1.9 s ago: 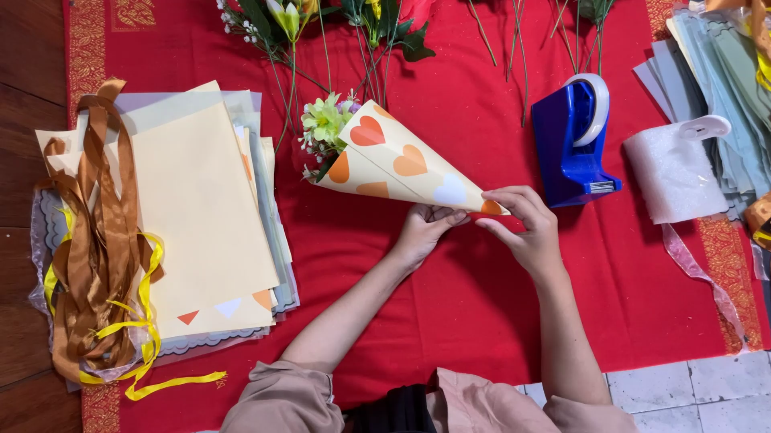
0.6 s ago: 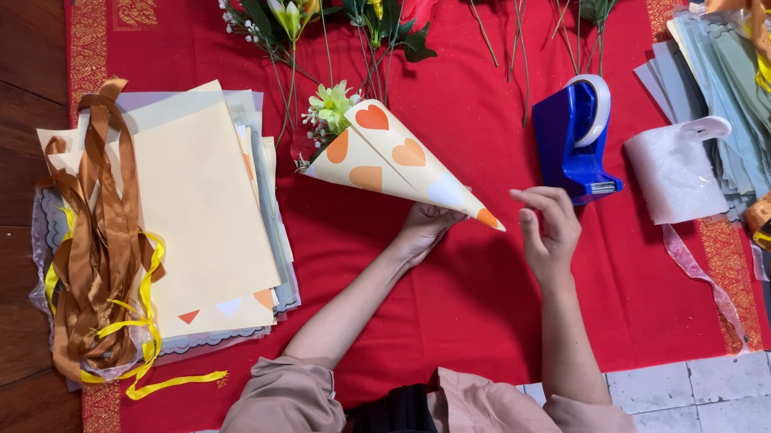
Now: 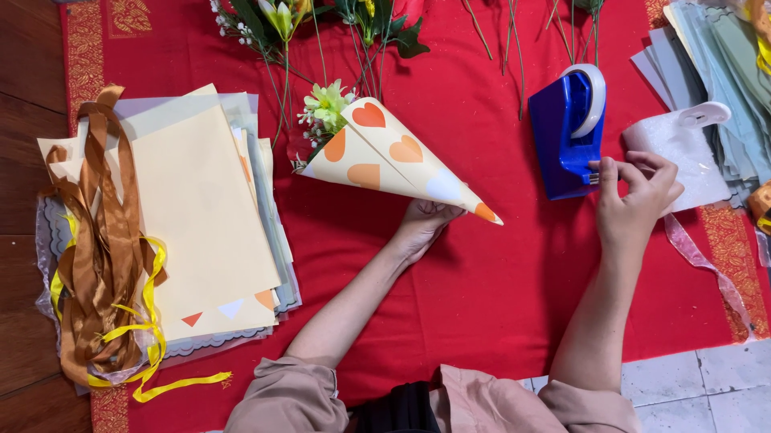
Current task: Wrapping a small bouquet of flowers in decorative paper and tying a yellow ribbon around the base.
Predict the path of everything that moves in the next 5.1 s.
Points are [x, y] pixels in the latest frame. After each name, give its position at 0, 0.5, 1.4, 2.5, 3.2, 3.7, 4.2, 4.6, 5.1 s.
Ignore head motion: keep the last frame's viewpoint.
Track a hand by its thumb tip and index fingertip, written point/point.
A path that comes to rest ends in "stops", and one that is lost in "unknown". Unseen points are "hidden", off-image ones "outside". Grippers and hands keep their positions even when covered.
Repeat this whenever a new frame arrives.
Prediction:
bouquet in heart-patterned paper cone: [383, 154] [381, 153] [380, 153] [384, 147] [423, 122] [425, 123] [430, 118] [432, 112] [431, 111]
piece of clear tape: hidden [597, 161] [599, 214] [480, 200] [483, 221] [479, 224] [482, 225] [470, 225] [472, 223]
left hand: [457, 212]/[461, 195] [454, 212]/[457, 198] [456, 211]/[458, 198] [465, 208]/[463, 186] [365, 156]/[333, 123] [468, 226]/[465, 206] [465, 224]/[457, 203] [469, 221]/[459, 201] [469, 217]/[457, 201]
right hand: [603, 156]/[598, 165] [605, 153]/[616, 159] [595, 202]/[599, 206] [483, 205]/[527, 151] [484, 223]/[546, 174] [479, 227]/[553, 180] [486, 225]/[562, 178] [475, 230]/[545, 193] [481, 226]/[539, 189]

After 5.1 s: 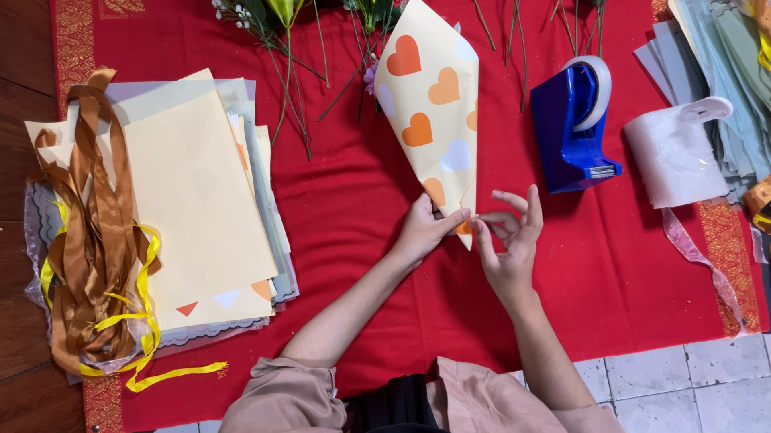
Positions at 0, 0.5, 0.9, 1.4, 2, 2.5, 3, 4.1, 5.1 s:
piece of clear tape: [471, 219] [472, 206] [468, 208] [464, 203] [461, 202] hidden hidden hidden hidden
right hand: [480, 222]/[541, 186] [485, 198]/[482, 197] [473, 201]/[477, 158] [469, 199]/[491, 159] [464, 192]/[484, 164] [467, 196]/[488, 170] [465, 190]/[487, 160] [471, 218]/[479, 200] [479, 218]/[486, 193]

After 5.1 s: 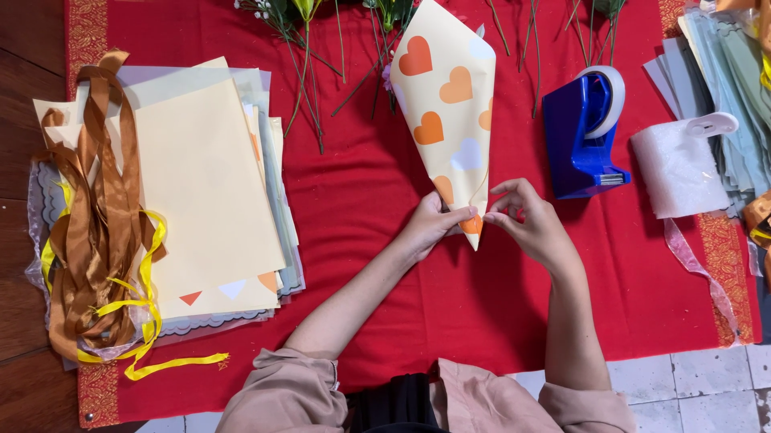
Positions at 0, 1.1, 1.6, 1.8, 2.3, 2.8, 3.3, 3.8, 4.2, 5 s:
bouquet in heart-patterned paper cone: [443, 103] [444, 103] [446, 104] [448, 103] [442, 111] [418, 156] [424, 156] [435, 181] [428, 151] [413, 122]
left hand: [472, 212]/[465, 196] [465, 205]/[463, 194] [471, 227]/[469, 200] [472, 229]/[470, 201] [354, 134]/[379, 130] [296, 134]/[342, 118] [309, 111]/[368, 105] [235, 209]/[335, 101] [397, 266]/[408, 186] [388, 140]/[332, 119]
right hand: [488, 219]/[495, 194] [470, 221]/[503, 166] [486, 222]/[497, 177] [478, 231]/[476, 206] [509, 222]/[510, 198] [508, 217]/[512, 187] [511, 200]/[514, 172] [498, 214]/[509, 182] [467, 223]/[473, 201] [473, 206]/[485, 174]

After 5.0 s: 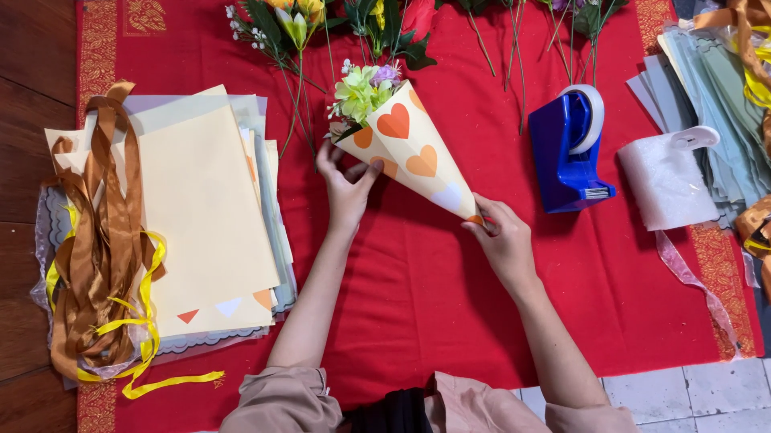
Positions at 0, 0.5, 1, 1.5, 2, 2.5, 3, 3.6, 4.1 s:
bouquet in heart-patterned paper cone: [404, 144] [402, 144] [392, 148] [396, 155] [386, 147] [365, 177] [365, 177] [365, 177] [363, 149]
left hand: [381, 161]/[328, 143] [363, 152]/[357, 143] [346, 149]/[344, 151] [321, 161]/[333, 160] [379, 202]/[366, 232] [422, 334]/[420, 343] [522, 263]/[503, 260] [334, 190]/[346, 185] [306, 137]/[299, 121]
right hand: [463, 223]/[473, 192] [473, 219]/[468, 193] [458, 233]/[456, 202] [469, 221]/[471, 211] [448, 243]/[466, 190] [403, 357]/[386, 284] outside [393, 315]/[380, 294] [404, 118]/[397, 115]

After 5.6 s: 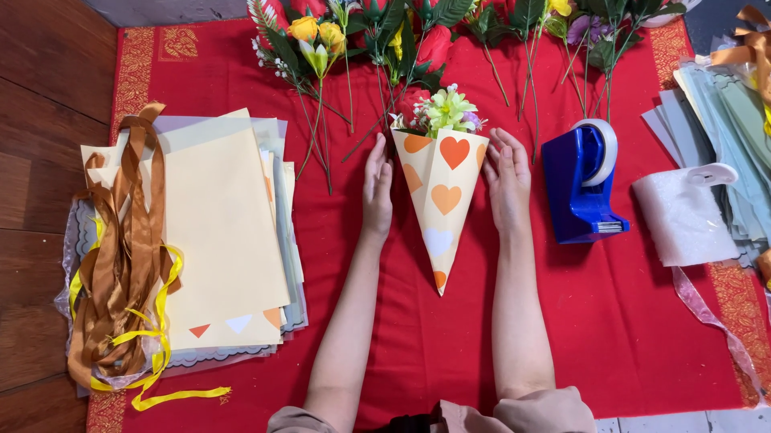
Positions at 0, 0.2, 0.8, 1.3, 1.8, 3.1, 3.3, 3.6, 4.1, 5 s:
bouquet in heart-patterned paper cone: [441, 177] [439, 178] [442, 180] [442, 183] [441, 186] [440, 189] stops
left hand: [387, 163]/[381, 137] [402, 169]/[389, 139] [418, 166]/[409, 139] [444, 141]/[433, 111] [450, 143]/[449, 124] [451, 153]/[445, 150] [455, 153]/[450, 150] [459, 154]/[454, 151] [450, 153]/[445, 150] [434, 164]/[432, 160]
right hand: [505, 147]/[498, 129] [491, 151]/[482, 134] [471, 150]/[464, 132] [470, 150]/[469, 132] [464, 158]/[463, 142] [492, 151]/[483, 145] [479, 156]/[476, 145] [477, 162]/[476, 160] [470, 164]/[468, 150] [483, 161]/[477, 162]

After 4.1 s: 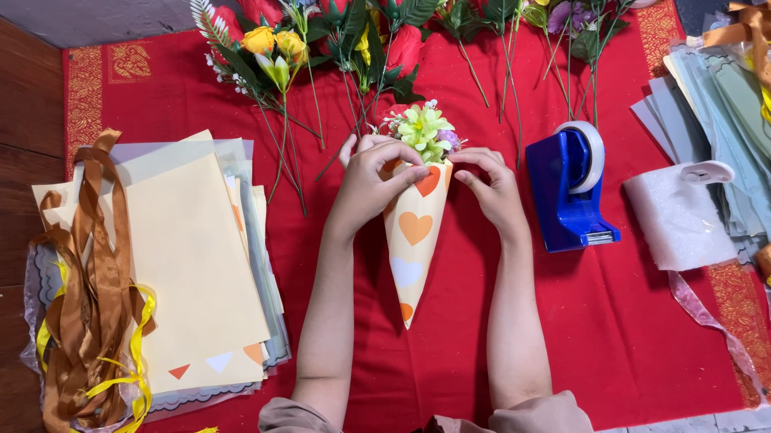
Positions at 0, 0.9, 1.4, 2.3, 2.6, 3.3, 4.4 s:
bouquet in heart-patterned paper cone: [417, 207] [424, 206] [434, 207] [446, 207] stops
piece of clear tape: hidden hidden hidden hidden hidden [594, 205] [610, 265]
left hand: [427, 168]/[422, 164] [412, 179]/[409, 174] [426, 175]/[425, 173] [436, 172]/[430, 172] [435, 174]/[431, 172] [432, 176]/[429, 181] [437, 178]/[431, 180]
right hand: [452, 173]/[449, 158] [467, 167]/[460, 169] [478, 156]/[471, 156] [451, 167]/[451, 166] [452, 168]/[452, 167] [603, 207]/[605, 200] [603, 253]/[612, 269]

